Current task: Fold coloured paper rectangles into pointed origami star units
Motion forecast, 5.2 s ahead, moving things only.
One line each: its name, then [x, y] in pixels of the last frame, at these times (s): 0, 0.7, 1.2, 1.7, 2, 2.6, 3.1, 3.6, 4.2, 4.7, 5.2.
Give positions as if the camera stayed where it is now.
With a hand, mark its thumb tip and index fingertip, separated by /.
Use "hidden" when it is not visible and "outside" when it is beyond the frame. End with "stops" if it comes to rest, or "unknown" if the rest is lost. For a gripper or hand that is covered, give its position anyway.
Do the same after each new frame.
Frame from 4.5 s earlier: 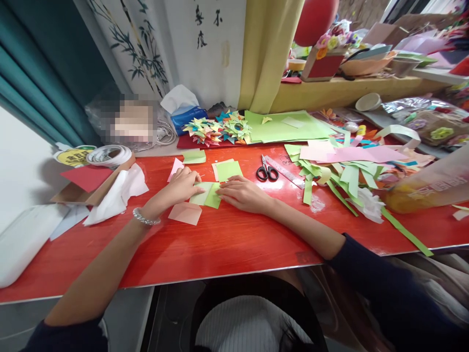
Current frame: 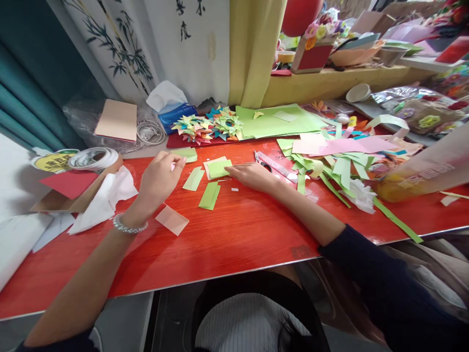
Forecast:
bright green paper square: [219, 169] [207, 154] [216, 162] [222, 165] [223, 166] [224, 167] [222, 180] [220, 194] [209, 191] [187, 159] [233, 207]
left hand: [186, 159]/[186, 164] [203, 168]/[208, 167] [207, 166]/[207, 167] [210, 167]/[212, 170] [210, 169]/[204, 161] [217, 176]/[213, 167] [219, 178]/[216, 170] [214, 177]/[212, 179] [208, 172]/[207, 177] [177, 155]/[179, 155] [231, 210]/[228, 215]
right hand: [234, 175]/[227, 169] [234, 153]/[222, 152] [231, 159]/[217, 159] [228, 164]/[226, 165] [228, 164]/[230, 166] [228, 164]/[230, 168] [220, 178]/[225, 182] [217, 181]/[225, 188] [212, 193]/[219, 202] [224, 177]/[219, 174] [227, 175]/[223, 173]

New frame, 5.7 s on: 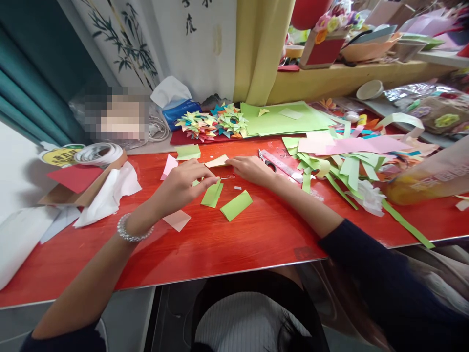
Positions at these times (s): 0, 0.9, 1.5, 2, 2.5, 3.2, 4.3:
bright green paper square: hidden [213, 156] [220, 153] [221, 157] [186, 131] [222, 166] [227, 167]
peach paper square: [217, 161] hidden hidden [202, 153] stops
left hand: [217, 181]/[213, 186] [199, 157]/[193, 151] [206, 162]/[202, 149] [209, 165]/[207, 167] [174, 144]/[172, 145] [209, 174]/[217, 156] [212, 186]/[230, 164]
right hand: [235, 167]/[226, 164] [229, 153]/[239, 163] [228, 158]/[242, 166] [225, 163]/[239, 170] [229, 161]/[233, 161] [230, 155]/[222, 162] [226, 158]/[220, 167]

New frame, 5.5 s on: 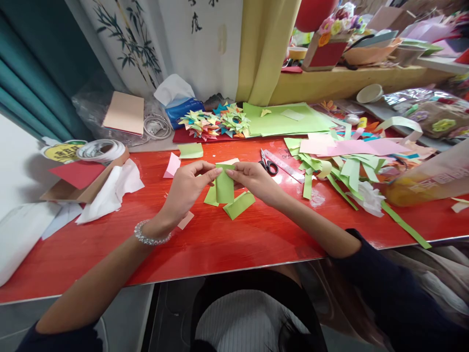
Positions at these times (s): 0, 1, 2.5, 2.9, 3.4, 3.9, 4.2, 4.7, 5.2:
bright green paper square: [224, 184] [237, 171] [225, 155] stops
peach paper square: [229, 161] [229, 161] [227, 169] [230, 173] [225, 154] [217, 153] [223, 152] [223, 156] [223, 146]
left hand: [222, 169]/[219, 173] [226, 175]/[221, 182] [189, 144]/[192, 148] [218, 175]/[230, 169] [217, 163]/[214, 164] [206, 157]/[204, 163] [213, 159]/[210, 161] [209, 155]/[210, 156] [208, 156]/[208, 159]
right hand: [224, 171]/[226, 180] [245, 146]/[252, 159] [237, 174]/[227, 166] [231, 172]/[216, 161] [235, 157]/[223, 155] [228, 170]/[228, 129] [231, 160]/[224, 148] [230, 165]/[225, 151] [239, 155]/[230, 153]

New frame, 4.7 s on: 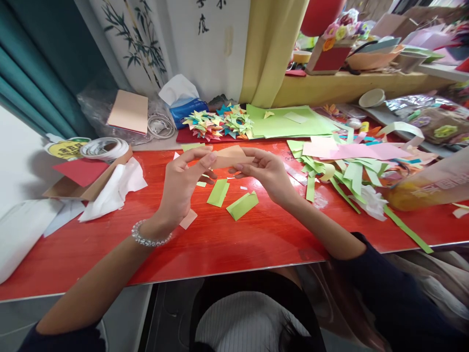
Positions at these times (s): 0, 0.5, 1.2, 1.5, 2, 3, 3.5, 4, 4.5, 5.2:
peach paper square: [229, 156] [230, 147] [228, 159] [228, 159] [229, 162] [228, 168] [219, 188] [214, 188] [221, 188] [232, 182]
left hand: [216, 155]/[216, 156] [215, 156]/[215, 160] [216, 157]/[211, 143] [222, 162]/[216, 148] [222, 162]/[218, 153] [229, 173]/[225, 165] [225, 168]/[224, 171] [214, 161]/[213, 169] [225, 164]/[226, 165] [222, 163]/[225, 159]
right hand: [237, 166]/[231, 152] [245, 157]/[236, 154] [238, 160]/[233, 160] [240, 158]/[235, 160] [239, 160]/[235, 165] [236, 163]/[238, 168] [228, 171]/[227, 183] [214, 194]/[227, 210] [210, 200]/[211, 165] [227, 176]/[223, 157]

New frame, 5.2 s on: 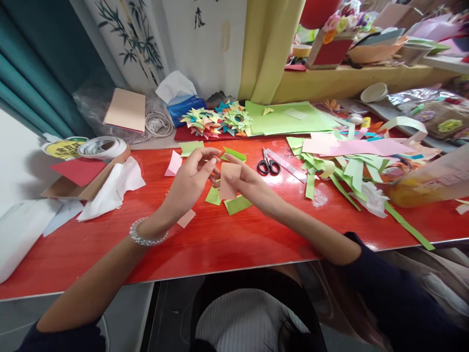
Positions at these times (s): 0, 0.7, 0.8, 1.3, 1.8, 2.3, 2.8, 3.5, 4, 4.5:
peach paper square: [230, 180] [241, 192] [241, 195] [225, 176] [222, 182] [228, 184] [235, 182] [234, 188] [236, 194] [225, 184]
left hand: [219, 161]/[223, 156] [234, 192]/[238, 172] [234, 194]/[243, 177] [218, 169]/[217, 149] [222, 168]/[213, 154] [221, 167]/[226, 163] [226, 176]/[237, 170] [232, 174]/[229, 184] [234, 180]/[228, 189] [225, 168]/[222, 180]
right hand: [224, 174]/[220, 154] [243, 148]/[213, 177] [240, 151]/[221, 182] [222, 178]/[235, 187] [230, 167]/[226, 171] [233, 164]/[230, 173] [240, 157]/[231, 168] [235, 167]/[235, 177] [232, 172]/[233, 181] [238, 163]/[228, 163]

